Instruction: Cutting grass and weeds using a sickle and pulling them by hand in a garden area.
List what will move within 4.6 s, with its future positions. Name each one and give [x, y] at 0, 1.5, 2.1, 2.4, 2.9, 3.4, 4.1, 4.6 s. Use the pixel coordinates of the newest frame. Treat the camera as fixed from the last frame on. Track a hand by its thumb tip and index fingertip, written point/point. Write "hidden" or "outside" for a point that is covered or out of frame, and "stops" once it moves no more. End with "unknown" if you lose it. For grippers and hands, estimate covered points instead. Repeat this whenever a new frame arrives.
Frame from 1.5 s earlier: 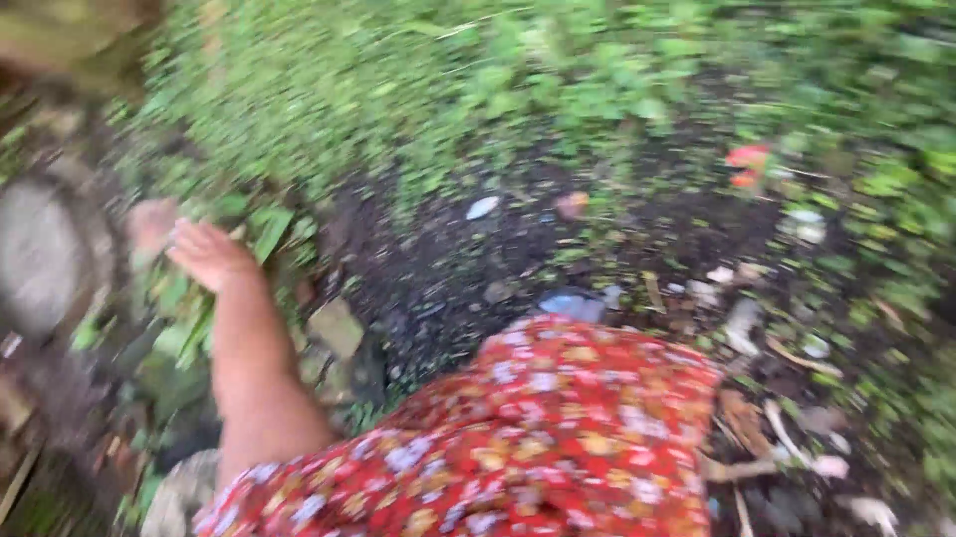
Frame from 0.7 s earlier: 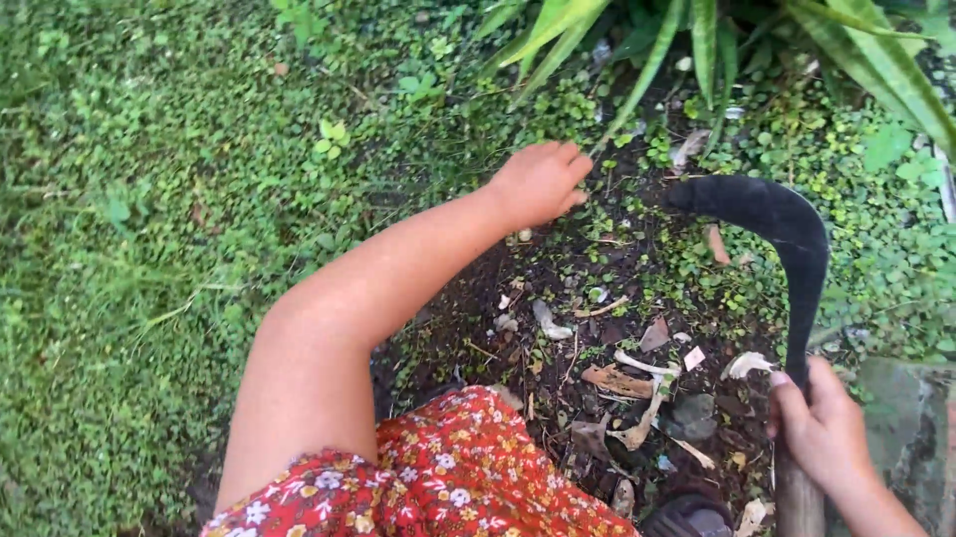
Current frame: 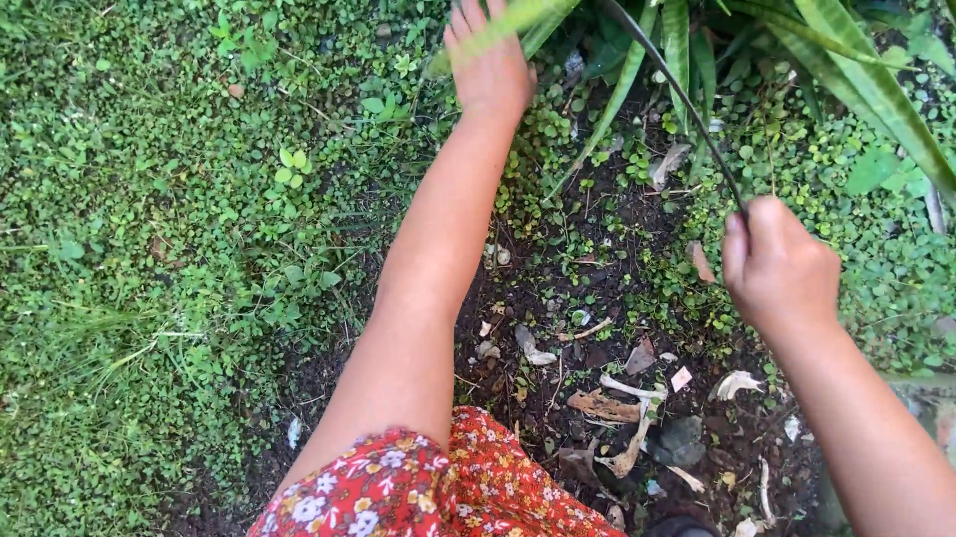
sickle with wooden handle: [720, 164] [620, 40] [703, 122] [728, 147] [734, 139] [753, 112] [697, 46] [705, 49]
bunch of long green leaves: hidden hidden hidden [560, 47] [500, 89] [555, 76] [633, 74] [615, 78]
single green leaf blade: [550, 22] [545, 16] [493, 31] hidden hidden hidden hidden hidden
left hand: [535, 68]/outside [490, 73]/[502, 53] [485, 82]/[474, 70] [581, 119]/[546, 78] [499, 117]/[487, 117] [613, 38]/[538, 80] [684, 46]/[605, 83] [672, 51]/[622, 84]
right hand: [740, 216]/[745, 232] [637, 88]/[651, 96] [714, 177]/[723, 196] [737, 202]/[742, 220] [759, 197]/[768, 220] [782, 162]/[811, 180] [738, 82]/[750, 79] [741, 88]/[751, 84]

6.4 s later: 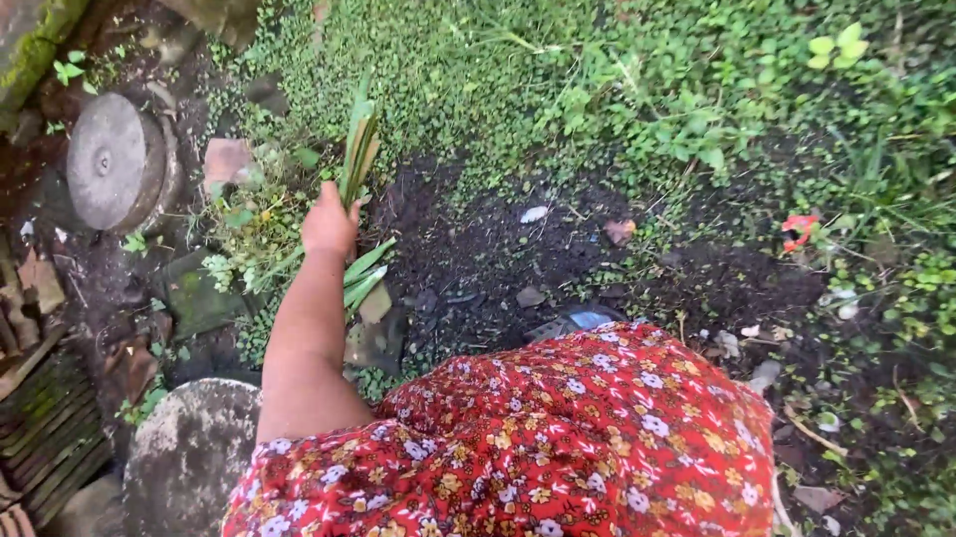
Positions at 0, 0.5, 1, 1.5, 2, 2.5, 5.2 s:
bunch of long green leaves: [356, 157] [320, 208] hidden hidden hidden hidden hidden
left hand: [360, 206]/[338, 199] [296, 245]/[257, 215] [435, 189]/[420, 172] outside outside outside unknown

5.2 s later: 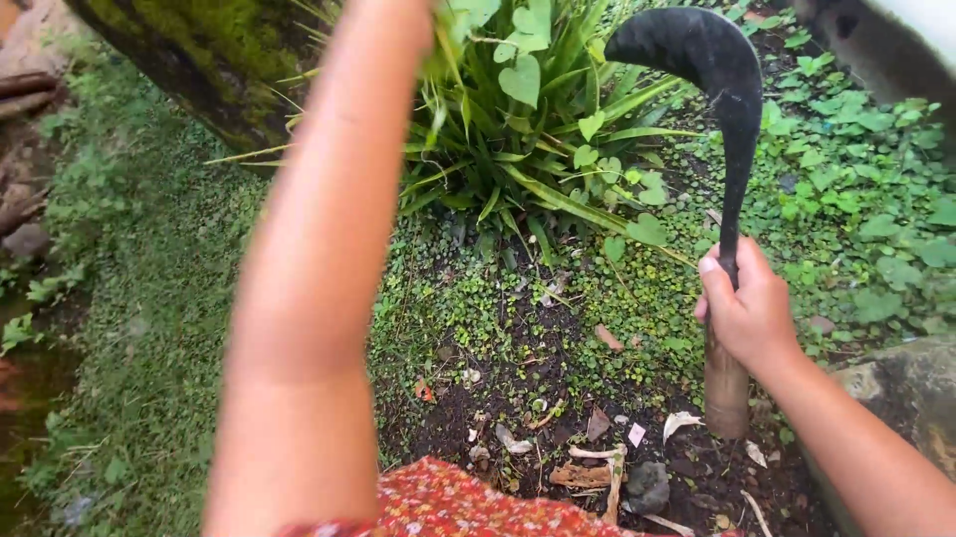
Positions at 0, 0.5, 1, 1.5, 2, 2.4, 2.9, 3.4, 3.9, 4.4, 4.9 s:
sickle with wooden handle: [732, 209] [780, 250] [728, 224] [530, 113] [520, 147] [545, 162] [619, 208] [752, 197] [789, 192] [829, 154] [651, 134]
long leaf bunched with leafy vines: [445, 37] outside [414, 79] [377, 72] [386, 100] [374, 99] [429, 171] [403, 117] [498, 39] outside [495, 97]
left hand: outside [463, 5]/[457, 13] [420, 64]/[423, 63] [367, 57]/[379, 52] [380, 96]/[391, 93] [374, 88]/[384, 95] [463, 199]/[459, 203] [400, 81]/[413, 103] outside/[465, 7] outside [509, 74]/[492, 100]
right hand: [706, 263]/[703, 271] [755, 303]/[750, 311] [716, 288]/[713, 293] [522, 172]/[521, 179] [519, 207]/[520, 211] [542, 226]/[545, 228] [613, 272]/[612, 285] [707, 267]/[706, 281] [753, 249]/[750, 267] [793, 199]/[788, 219] [647, 188]/[639, 205]

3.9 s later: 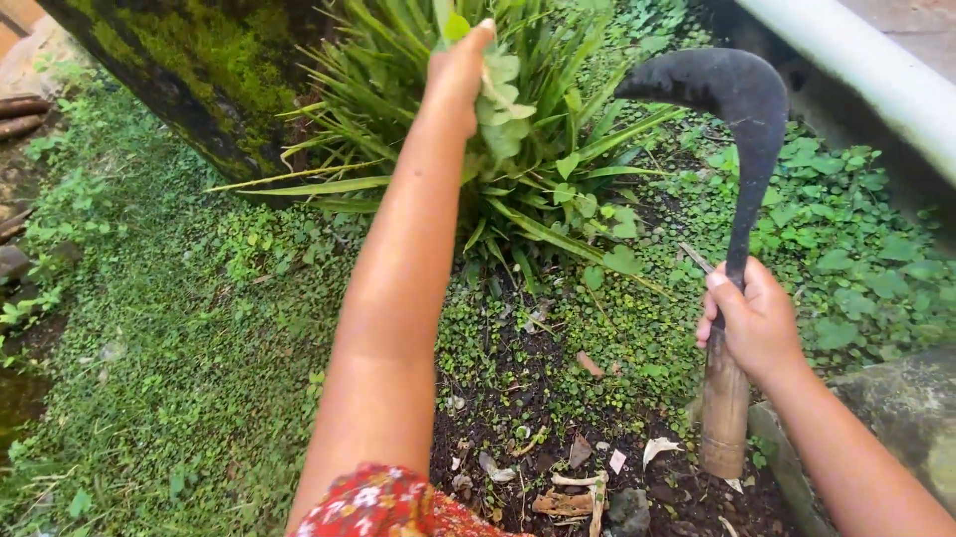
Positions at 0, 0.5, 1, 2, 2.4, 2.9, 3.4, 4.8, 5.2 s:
sickle with wooden handle: [744, 224] [778, 191] [622, 169] [655, 215] [609, 211] [540, 274] [532, 265] [810, 372] [809, 377]
long leaf bunched with leafy vines: [485, 82] [584, 54] [480, 135] [373, 132] [294, 265] [321, 381] [318, 387] [587, 229] [593, 221]
left hand: [494, 27]/[456, 53] [600, 0]/[568, 33] [495, 113]/[479, 135] [389, 83]/[387, 109] [310, 221]/[326, 246] [312, 388]/[317, 401] [313, 387]/[316, 396] [574, 226]/[561, 211] [590, 221]/[571, 204]
right hand: [715, 274]/[713, 290] [750, 230]/[746, 248] [620, 217]/[613, 233] [650, 272]/[649, 282] [605, 268]/[602, 275] [557, 334]/[564, 331] [551, 318]/[560, 318] [782, 431]/[774, 442] [782, 430]/[775, 438]

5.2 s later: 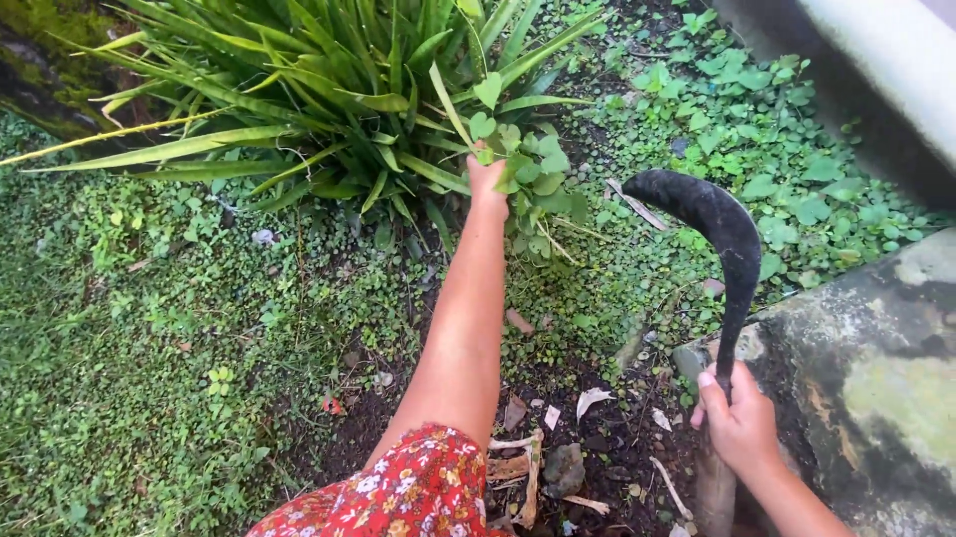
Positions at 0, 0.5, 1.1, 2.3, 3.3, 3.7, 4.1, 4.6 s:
sickle with wooden handle: [732, 321] [714, 306] [615, 273] [528, 272] [517, 257] [592, 315] [638, 318] [666, 338]
long leaf bunched with leafy vines: [508, 164] [527, 214] [471, 267] [456, 293] [453, 304] [440, 323] [562, 437] [510, 414]
left hand: [504, 166]/[482, 146] [530, 212]/[527, 201] [467, 256]/[473, 255] [454, 272]/[463, 283] [449, 280]/[457, 292] [439, 302]/[439, 320] [575, 447]/[581, 452] [502, 422]/[507, 418]
right hand: [705, 378]/[699, 385] [693, 358]/[685, 371] [616, 314]/[613, 324] [529, 306]/[528, 315] [533, 298]/[530, 294] [606, 364]/[614, 361] [637, 371]/[643, 369] [668, 383]/[675, 400]

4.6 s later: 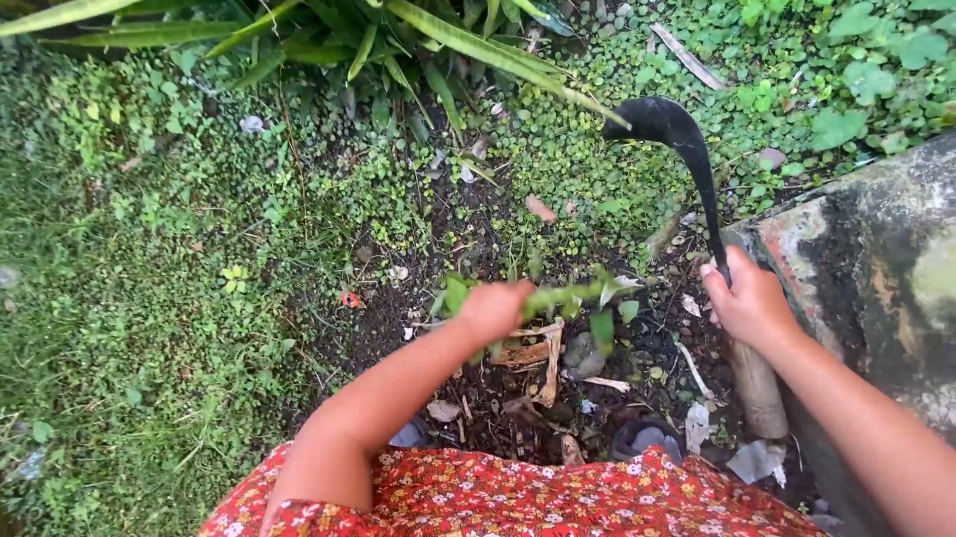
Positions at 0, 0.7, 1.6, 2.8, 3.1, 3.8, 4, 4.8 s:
sickle with wooden handle: [711, 216] [723, 257] [587, 214] [551, 210] [544, 210] [480, 259] [472, 250] [441, 263]
long leaf bunched with leafy vines: [530, 303] [460, 161] [293, 302] outside outside hidden hidden hidden
left hand: [522, 311]/[527, 307] [480, 158]/[474, 142] [293, 315]/[298, 315] outside outside [382, 274]/[392, 247] [376, 252]/[383, 224] [364, 259]/[366, 255]
right hand: [707, 267]/[713, 284] [721, 309]/[732, 331] [618, 262]/[632, 259] unknown

